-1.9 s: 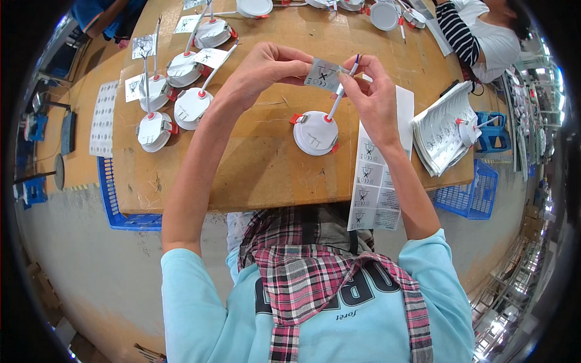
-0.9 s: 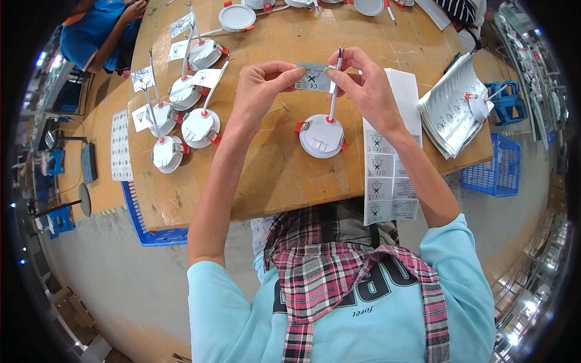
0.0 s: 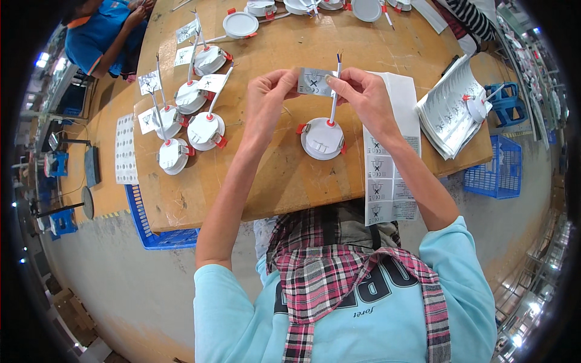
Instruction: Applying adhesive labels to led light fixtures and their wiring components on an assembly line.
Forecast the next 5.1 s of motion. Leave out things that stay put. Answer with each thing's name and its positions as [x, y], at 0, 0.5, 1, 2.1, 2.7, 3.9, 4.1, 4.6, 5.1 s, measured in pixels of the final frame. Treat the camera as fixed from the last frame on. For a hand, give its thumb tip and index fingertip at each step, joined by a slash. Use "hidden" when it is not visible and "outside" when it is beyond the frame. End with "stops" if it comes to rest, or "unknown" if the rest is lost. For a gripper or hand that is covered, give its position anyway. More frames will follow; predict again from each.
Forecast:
white round LED downlight with red clips and cable: [322, 138] [325, 139] [323, 126] [293, 183] [283, 190] [320, 152] [321, 146] [310, 159] [296, 166]
silver printed adhesive label: [315, 82] [317, 83] [319, 67] [329, 110] [306, 112] [321, 93] [324, 90] [320, 96] [303, 98]
left hand: [294, 70]/[304, 77] [294, 74]/[305, 78] [336, 113]/[327, 109] [290, 140]/[280, 161] [272, 150]/[261, 169] [329, 136]/[327, 127] [332, 133]/[328, 123] [303, 127]/[312, 143] [278, 131]/[285, 147]
right hand: [330, 81]/[332, 89] [331, 82]/[331, 89] [334, 73]/[335, 79] [323, 94]/[312, 92] [347, 72]/[321, 97] [342, 100]/[337, 98] [341, 96]/[337, 97] [359, 80]/[340, 84] [362, 79]/[333, 93]

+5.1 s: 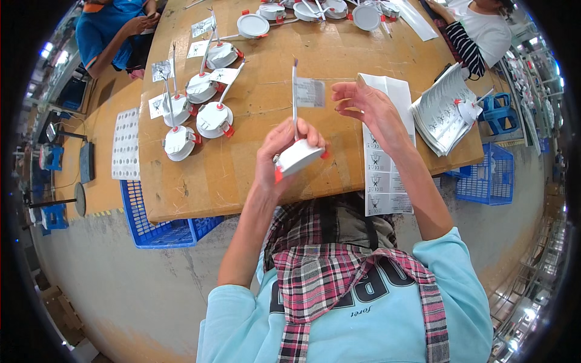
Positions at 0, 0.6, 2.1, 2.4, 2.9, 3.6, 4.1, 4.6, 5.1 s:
white round LED downlight with red clips and cable: [300, 157] [270, 108] [263, 109] [263, 109] [263, 109] [246, 74] stops
silver printed adhesive label: [310, 93] [262, 60] [254, 59] [254, 59] [254, 59] [228, 36] stops
left hand: [285, 121]/[292, 137] [284, 131]/[272, 114] outside unknown
right hand: [363, 78]/[335, 92] [364, 109]/[345, 117] [268, 222]/[259, 221] [313, 224]/[304, 222] [319, 216]/[309, 214] [338, 197]/[327, 196] [391, 125]/[384, 124] [387, 134]/[380, 133] [396, 101]/[388, 98]

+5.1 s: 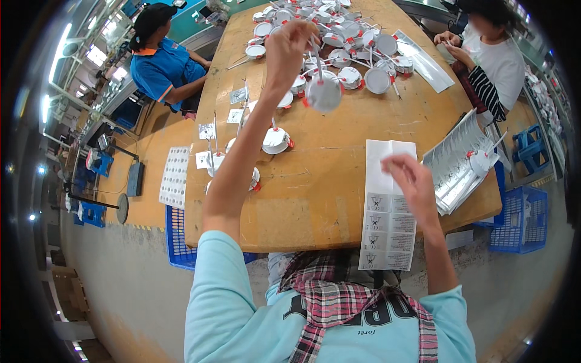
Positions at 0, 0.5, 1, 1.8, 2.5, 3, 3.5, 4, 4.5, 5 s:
white round LED downlight with red clips and cable: [323, 93] [334, 174] [328, 196] [332, 194] [333, 193] [334, 191] [332, 190] [330, 187] [310, 166] [311, 171]
left hand: [310, 26]/[314, 29] [325, 145]/[311, 120] [332, 188]/[333, 169] [334, 185]/[333, 178] [335, 185]/[332, 177] [335, 183]/[333, 176] [334, 183]/[331, 176] [332, 181]/[330, 174] [313, 156]/[304, 145] [369, 177]/[351, 157]
right hand: [390, 166]/[385, 163] [332, 142]/[325, 145] [340, 136]/[330, 144] [344, 126]/[336, 131] [352, 126]/[347, 135] [351, 121]/[350, 127] [350, 122]/[346, 126] [349, 120]/[343, 121] [383, 143]/[380, 135] [388, 204]/[389, 186]

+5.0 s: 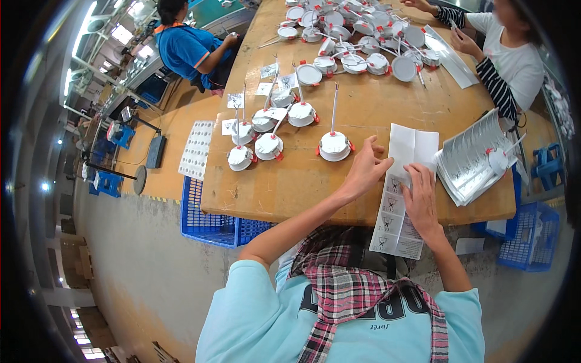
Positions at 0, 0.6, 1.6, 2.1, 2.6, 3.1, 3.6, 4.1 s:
white backing sheet with silver labels: [405, 191] [403, 175] [398, 174] [398, 173] [398, 171] stops
left hand: [390, 157]/[374, 137] [386, 144]/[386, 147] [386, 147]/[387, 149] [384, 141]/[385, 144] [388, 140]/[388, 143] [392, 141]/[392, 143] stops
right hand: [406, 187]/[409, 168] [404, 171]/[405, 154] [400, 171]/[402, 158] [396, 165]/[400, 155] [398, 159]/[403, 151] stops

